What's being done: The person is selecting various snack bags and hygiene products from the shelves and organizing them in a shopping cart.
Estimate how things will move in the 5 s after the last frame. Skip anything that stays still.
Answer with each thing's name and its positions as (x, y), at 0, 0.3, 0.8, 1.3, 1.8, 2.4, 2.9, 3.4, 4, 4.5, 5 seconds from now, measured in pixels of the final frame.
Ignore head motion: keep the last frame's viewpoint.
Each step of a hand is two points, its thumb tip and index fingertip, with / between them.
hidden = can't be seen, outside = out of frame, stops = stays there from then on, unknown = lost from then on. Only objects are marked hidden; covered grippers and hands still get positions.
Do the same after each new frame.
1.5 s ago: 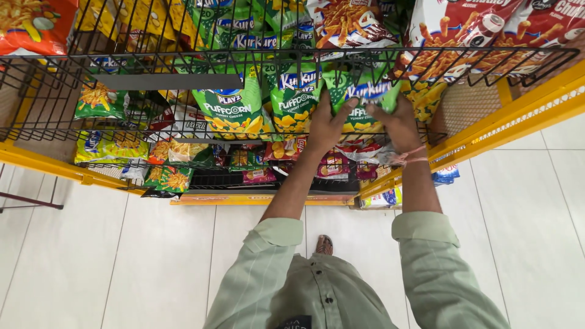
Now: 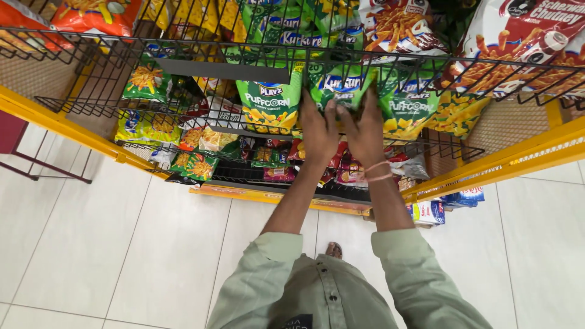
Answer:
left hand: (331, 102)/(302, 85) (332, 102)/(323, 92) (328, 109)/(321, 95) (257, 88)/(236, 77) (266, 96)/(245, 83) (277, 124)/(247, 109) (329, 109)/(308, 86) (324, 113)/(316, 105) (241, 93)/(229, 74) (265, 91)/(261, 79) (267, 86)/(255, 76)
right hand: (339, 107)/(365, 81) (344, 109)/(371, 89) (349, 116)/(364, 110) (405, 96)/(444, 80) (398, 111)/(412, 100) (389, 120)/(433, 105) (343, 113)/(359, 96) (342, 115)/(363, 100) (282, 131)/(304, 99) (281, 121)/(301, 96) (283, 113)/(304, 93)

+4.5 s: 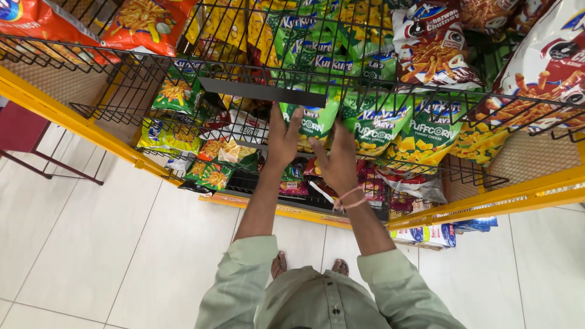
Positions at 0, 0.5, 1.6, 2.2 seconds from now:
left hand: (297, 110)/(292, 97) (299, 106)/(285, 94) (376, 124)/(346, 104) (372, 123)/(353, 112)
right hand: (310, 140)/(331, 117) (312, 132)/(333, 113) (384, 130)/(391, 112) (377, 132)/(391, 115)

